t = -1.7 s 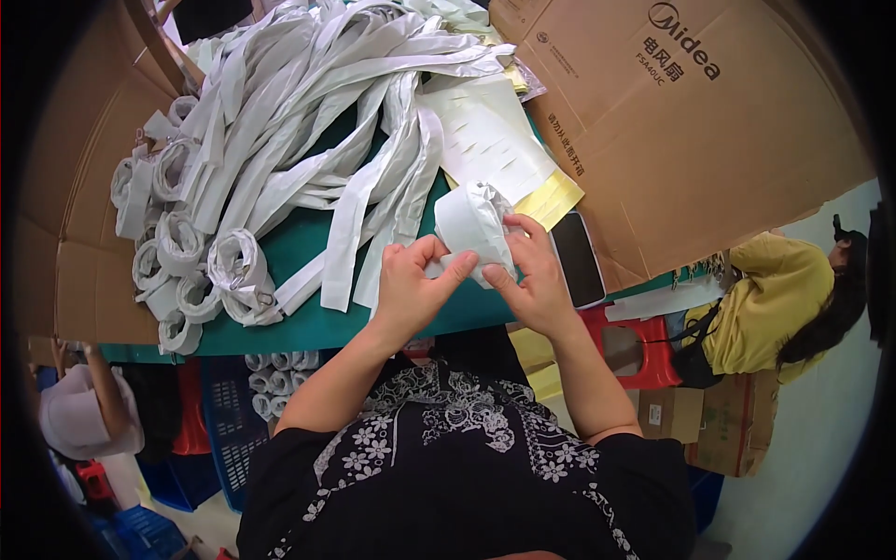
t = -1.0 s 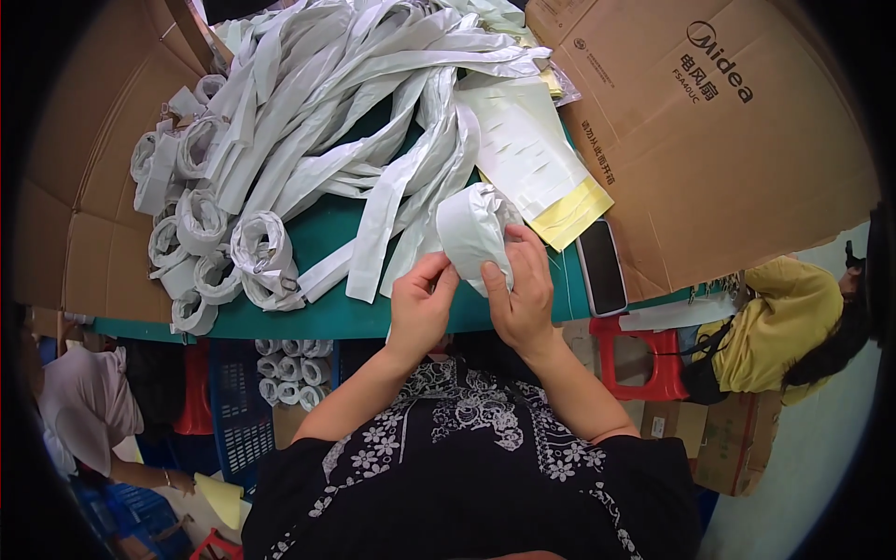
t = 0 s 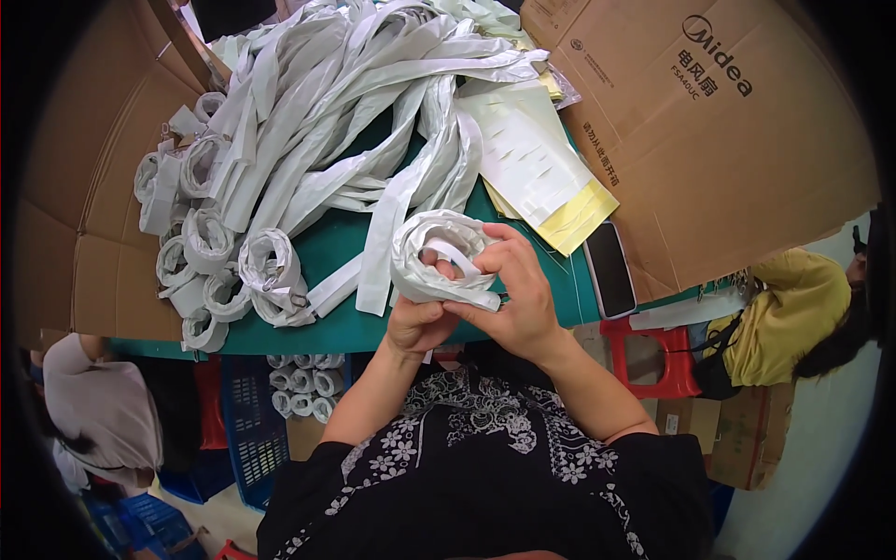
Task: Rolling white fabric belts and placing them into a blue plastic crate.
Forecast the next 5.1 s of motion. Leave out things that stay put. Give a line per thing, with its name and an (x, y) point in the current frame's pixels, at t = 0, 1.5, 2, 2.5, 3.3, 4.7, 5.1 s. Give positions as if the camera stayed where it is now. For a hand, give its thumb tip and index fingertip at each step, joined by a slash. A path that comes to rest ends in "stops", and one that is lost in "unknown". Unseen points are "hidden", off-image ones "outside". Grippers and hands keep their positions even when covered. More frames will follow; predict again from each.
rolled white fabric belt: (441, 258) (457, 307) (444, 359) (286, 233) (230, 223) stops
white fabric belt with metal clasp: (459, 168) (459, 168) (459, 168) (459, 168) (468, 217) (449, 213) (446, 219)
left hand: (441, 311)/(443, 248) (451, 336)/(463, 312) (437, 344)/(437, 331) (301, 283)/(267, 226) (446, 253)/(446, 243) (393, 355)/(401, 343) (401, 343)/(406, 332)
right hand: (454, 301)/(475, 264) (457, 294)/(462, 309) (447, 310)/(439, 326) (463, 257)/(457, 246) (472, 201)/(471, 207) (455, 199)/(453, 197) (452, 204)/(456, 203)

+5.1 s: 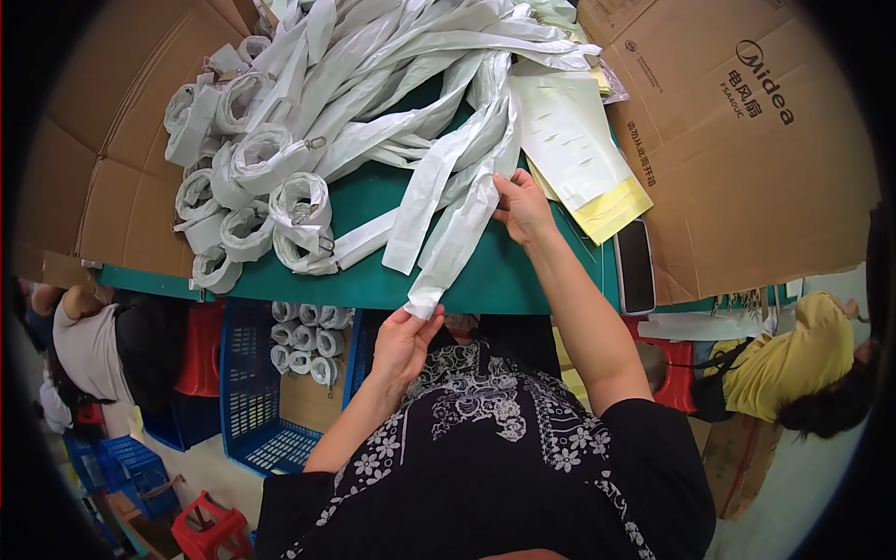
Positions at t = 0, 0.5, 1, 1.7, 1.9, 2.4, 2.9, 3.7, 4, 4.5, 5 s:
white fabric belt with metal clasp: (486, 189) (490, 189) (485, 188) (477, 186) (470, 187) (467, 200) (466, 206) (483, 243) (488, 238) (486, 273) (509, 285)
left hand: (422, 306)/(428, 296) (424, 304)/(427, 288) (409, 288)/(406, 276) (390, 301)/(390, 291) (383, 315)/(385, 306) (383, 343)/(384, 334) (394, 353)/(394, 341) (436, 363)/(460, 361) (468, 338)/(466, 326) (484, 275)/(484, 286) (485, 327)/(498, 286)
right hand: (494, 175)/(498, 175) (499, 175)/(502, 175) (498, 177)/(499, 176) (487, 178)/(479, 180) (483, 181)/(474, 184) (476, 192)/(467, 199) (482, 189)/(474, 194) (474, 230)/(459, 234) (488, 234)/(474, 236) (492, 314)/(490, 306) (501, 305)/(486, 311)

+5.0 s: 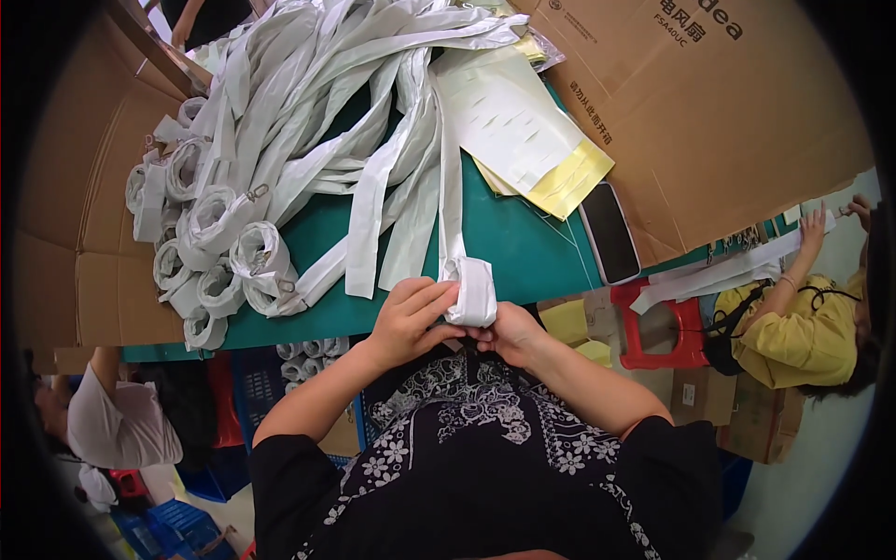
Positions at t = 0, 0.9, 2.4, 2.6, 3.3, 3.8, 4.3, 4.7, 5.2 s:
white fabric belt with metal clasp: (468, 287) (470, 278) (493, 248) (492, 233) (523, 238) (608, 158) (572, 158) (570, 156) (560, 158)
white adhesive paper strip: hidden hidden hidden hidden hidden hidden (540, 164) (536, 151) (398, 159)
left hand: (455, 332)/(456, 291) (466, 315)/(465, 294) (492, 231)/(496, 224) (495, 217)/(496, 207) (508, 197)/(520, 212) (551, 180)/(529, 168) (545, 159)/(536, 159) (535, 164)/(528, 154) (397, 109)/(405, 101)
right hand: (471, 306)/(457, 315) (475, 290)/(462, 300) (526, 222)/(519, 198) (500, 267)/(495, 250) (533, 270)/(527, 239) (617, 171)/(601, 156) (570, 166)/(576, 154) (567, 164)/(574, 154) (553, 171)/(564, 158)

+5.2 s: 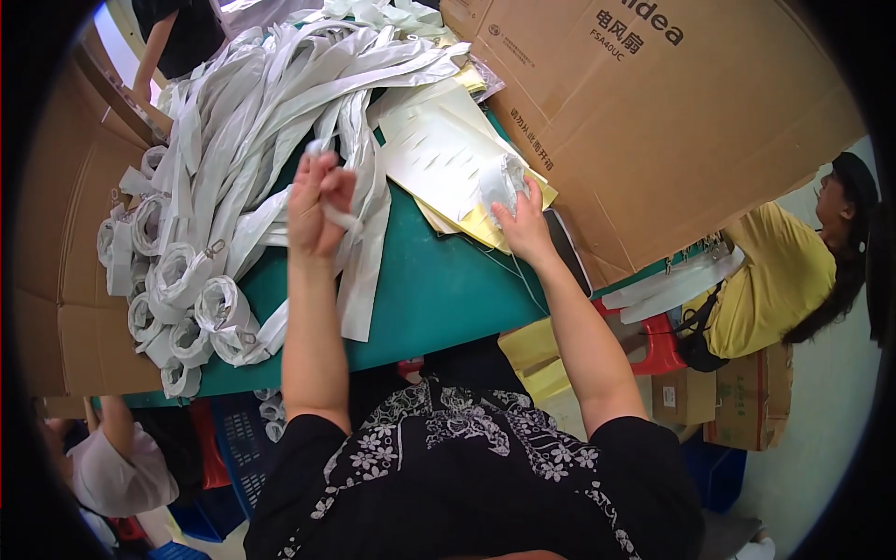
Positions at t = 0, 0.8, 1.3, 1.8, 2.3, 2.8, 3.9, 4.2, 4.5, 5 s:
rolled white fabric belt: (181, 273) (181, 273) (181, 273) (181, 273) (181, 273) (181, 273) (181, 273) (181, 273) (181, 273) (209, 272)
white fabric belt with metal clasp: (504, 189) (406, 239) (368, 257) (339, 286) (345, 258) (380, 295) (365, 293) (396, 356) (288, 320) (191, 250)
white adhesive paper strip: (336, 213) (404, 267) (381, 280) (356, 295) (361, 263) (375, 316) hidden hidden hidden hidden
left hand: (332, 165)/(339, 154) (396, 276)/(389, 283) (369, 311)/(369, 279) (353, 339)/(354, 269) (366, 297)/(366, 284) (356, 309)/(387, 288) (350, 305)/(354, 299) (380, 374)/(375, 330) (289, 364)/(275, 340) (193, 281)/(191, 275)
right hand: (496, 203)/(509, 188) (417, 260)/(414, 243) (377, 305)/(388, 280) (364, 332)/(368, 304) (377, 290)/(378, 270) (392, 312)/(387, 304) (381, 272)/(373, 288) (393, 340)/(383, 337) (306, 315)/(288, 280) (240, 333)/(231, 308)

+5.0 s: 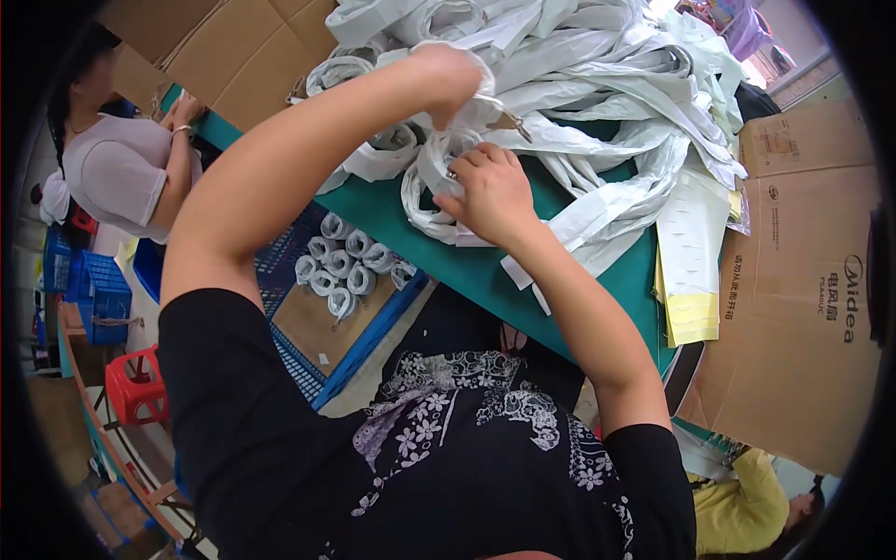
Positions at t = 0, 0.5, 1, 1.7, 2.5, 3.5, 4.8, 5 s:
rolled white fabric belt: (462, 118) (365, 252) (322, 324) (389, 307) hidden hidden hidden hidden
white fabric belt with metal clasp: (465, 84) (356, 247) (313, 332) (390, 305) (385, 299) stops
rolled white fabric belt: (448, 164) (451, 170) (443, 188) (520, 185) (471, 183) (400, 356) (365, 317) (361, 322)
rolled white fabric belt: (428, 210) (428, 210) (423, 228) (506, 218) (458, 209) (427, 359) hidden hidden
left hand: (441, 109)/(442, 101) (189, 215)/(172, 192) (330, 335)/(319, 332) (396, 296)/(395, 300) (396, 286)/(396, 283) (421, 384)/(422, 372) (385, 319)/(379, 322) (397, 296)/(387, 301)
right hand: (447, 199)/(459, 170) (476, 213)/(480, 194) (462, 234)/(455, 203) (541, 245)/(534, 210) (503, 224)/(496, 191) (436, 380)/(422, 363) (423, 230)/(401, 185) (427, 231)/(406, 184)

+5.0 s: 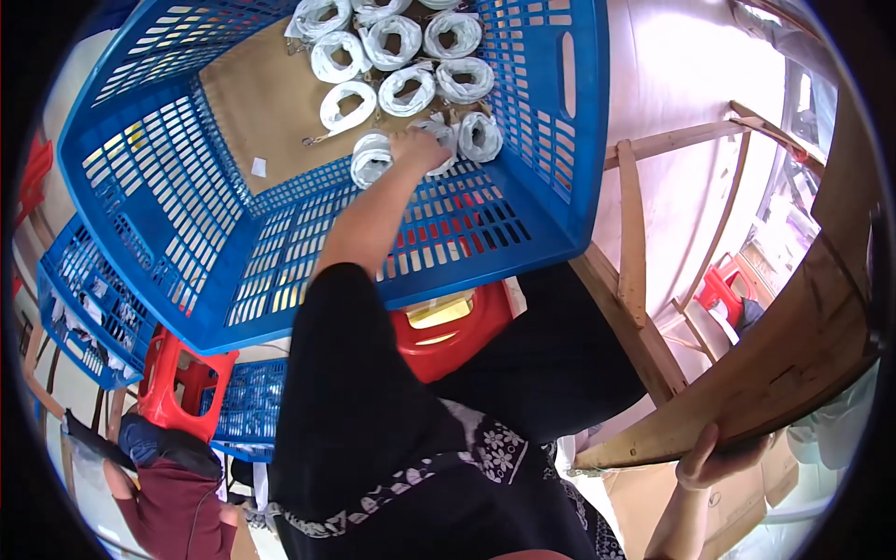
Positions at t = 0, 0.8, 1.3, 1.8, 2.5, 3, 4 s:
rolled white fabric belt: (371, 162) (371, 162) (362, 159) (446, 125) (432, 114) (419, 119) (432, 117)
left hand: (442, 146)/(417, 136) (436, 150)/(429, 135) (349, 157)/(347, 132) (427, 130)/(419, 122) (420, 115)/(412, 118) (406, 120)/(399, 121) (433, 112)/(407, 131)

